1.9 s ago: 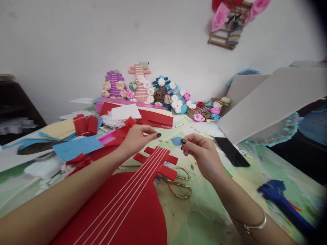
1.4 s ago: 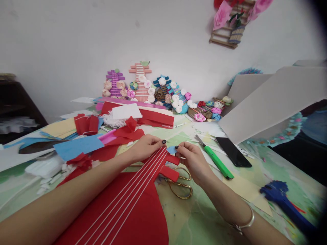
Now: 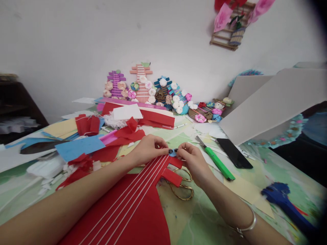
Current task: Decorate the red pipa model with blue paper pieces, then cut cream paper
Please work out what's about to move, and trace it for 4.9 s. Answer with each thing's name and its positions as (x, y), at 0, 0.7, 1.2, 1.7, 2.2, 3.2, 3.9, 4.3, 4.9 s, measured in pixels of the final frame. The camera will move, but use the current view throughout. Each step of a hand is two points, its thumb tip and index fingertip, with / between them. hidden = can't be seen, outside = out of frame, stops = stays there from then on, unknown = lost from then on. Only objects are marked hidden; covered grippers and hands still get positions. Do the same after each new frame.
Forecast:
red pipa model: (130, 208) (130, 208) (130, 208) (129, 208) (129, 208) (129, 205) (145, 206) (157, 215) (156, 217)
blue paper leaf: (173, 153) (173, 152) (173, 153) (173, 153) (174, 153) (173, 149) (176, 141) (176, 151) (174, 152)
left hand: (172, 150)/(169, 152) (170, 150)/(171, 151) (170, 151)/(170, 151) (168, 151)/(170, 151) (171, 153)/(170, 152) (168, 141)/(167, 147) (163, 142)/(162, 140) (163, 154)/(161, 149) (174, 152)/(170, 156)
right hand: (176, 151)/(179, 153) (174, 152)/(177, 148) (175, 153)/(177, 147) (176, 153)/(178, 147) (177, 152)/(178, 146) (170, 157)/(170, 160) (175, 148)/(179, 152) (175, 145)/(179, 151) (174, 146)/(180, 153)

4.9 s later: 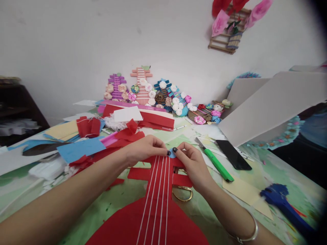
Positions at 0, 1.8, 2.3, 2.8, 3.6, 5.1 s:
blue paper leaf: (172, 154) (173, 166) stops
blue paper leaf: hidden hidden (166, 155) (167, 155) (169, 161) (167, 148)
blue hot glue gun: (282, 201) (282, 201) hidden hidden (205, 148) (202, 156)
left hand: (173, 153)/(169, 157) (150, 145)/(152, 145) (161, 159)/(163, 156) (167, 157)/(167, 154) (170, 159)/(171, 158) (167, 146)/(166, 146)

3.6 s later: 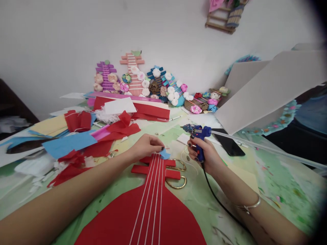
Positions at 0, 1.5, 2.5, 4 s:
blue paper leaf: (163, 151) (160, 139) (164, 137) (165, 138)
blue hot glue gun: (199, 136) (195, 145) (198, 145) (200, 146)
left hand: (163, 149)/(165, 148) (160, 137)/(159, 136) (160, 145)/(162, 146) (162, 149)/(166, 149)
right hand: (191, 138)/(193, 143) (189, 148)/(188, 154) (190, 150)/(193, 160) (191, 149)/(194, 160)

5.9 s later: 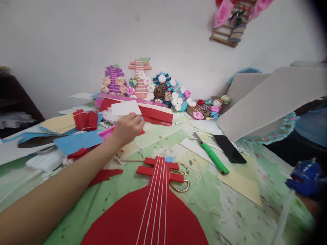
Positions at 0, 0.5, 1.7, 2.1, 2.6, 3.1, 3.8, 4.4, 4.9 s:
red pipa model: (153, 214) (153, 214) (164, 165) (165, 176) stops
blue paper leaf: (170, 159) (170, 159) (188, 76) (191, 79) stops
blue paper leaf: (161, 133) (154, 129) (173, 12) (199, 11) (210, 30) (217, 28) (215, 34) (215, 28) (205, 35)
blue hot glue gun: (249, 178) (285, 195) stops
left hand: (140, 122)/(139, 126) (153, 127)/(152, 125) unknown

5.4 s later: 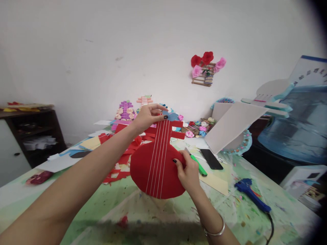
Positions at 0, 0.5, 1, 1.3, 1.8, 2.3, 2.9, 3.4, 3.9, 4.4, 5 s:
red pipa model: (159, 164) (159, 164) (159, 164) (159, 164) (159, 164) (164, 147) (161, 142) (162, 143) (164, 143) (164, 143) (162, 142)
blue paper leaf: (174, 116) (173, 117) (174, 116) (174, 116) (174, 116) (178, 113) (169, 109) (171, 109) (175, 111) (173, 111) (171, 109)
blue paper leaf: (167, 115) (166, 115) (167, 114) (168, 114) (168, 113) (174, 111) (165, 108) (167, 109) (171, 110) (169, 109) (167, 107)
left hand: (169, 117)/(167, 112) (168, 119)/(167, 112) (169, 119)/(168, 112) (169, 117)/(169, 112) (171, 114)/(167, 113) (138, 129)/(141, 131) (135, 145)/(136, 150) (138, 146)/(137, 151) (139, 146)/(140, 149) (140, 147)/(137, 151) (144, 146)/(141, 143)
right hand: (178, 159)/(176, 156) (178, 159)/(176, 156) (178, 159)/(176, 156) (178, 159)/(176, 156) (177, 157)/(176, 155) (178, 140)/(177, 139) (175, 142)/(176, 137) (175, 145)/(176, 140) stops

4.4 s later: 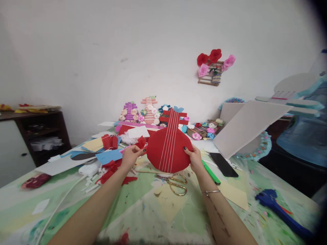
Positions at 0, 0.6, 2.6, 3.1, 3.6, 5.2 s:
red pipa model: (170, 146) (168, 144) (194, 137) (185, 141) (173, 147) (165, 144)
blue paper leaf: (180, 110) (179, 107) (214, 116) (199, 121) (182, 125) (171, 112)
blue paper leaf: (176, 108) (174, 106) (211, 115) (195, 119) (179, 124) (167, 111)
left hand: (144, 149)/(141, 154) (148, 149)/(145, 145) (169, 183)/(174, 185) (159, 169)/(162, 174) (148, 164)/(155, 163) (152, 159)/(146, 147)
right hand: (183, 148)/(184, 143) (182, 147)/(183, 142) (203, 148)/(205, 146) unknown

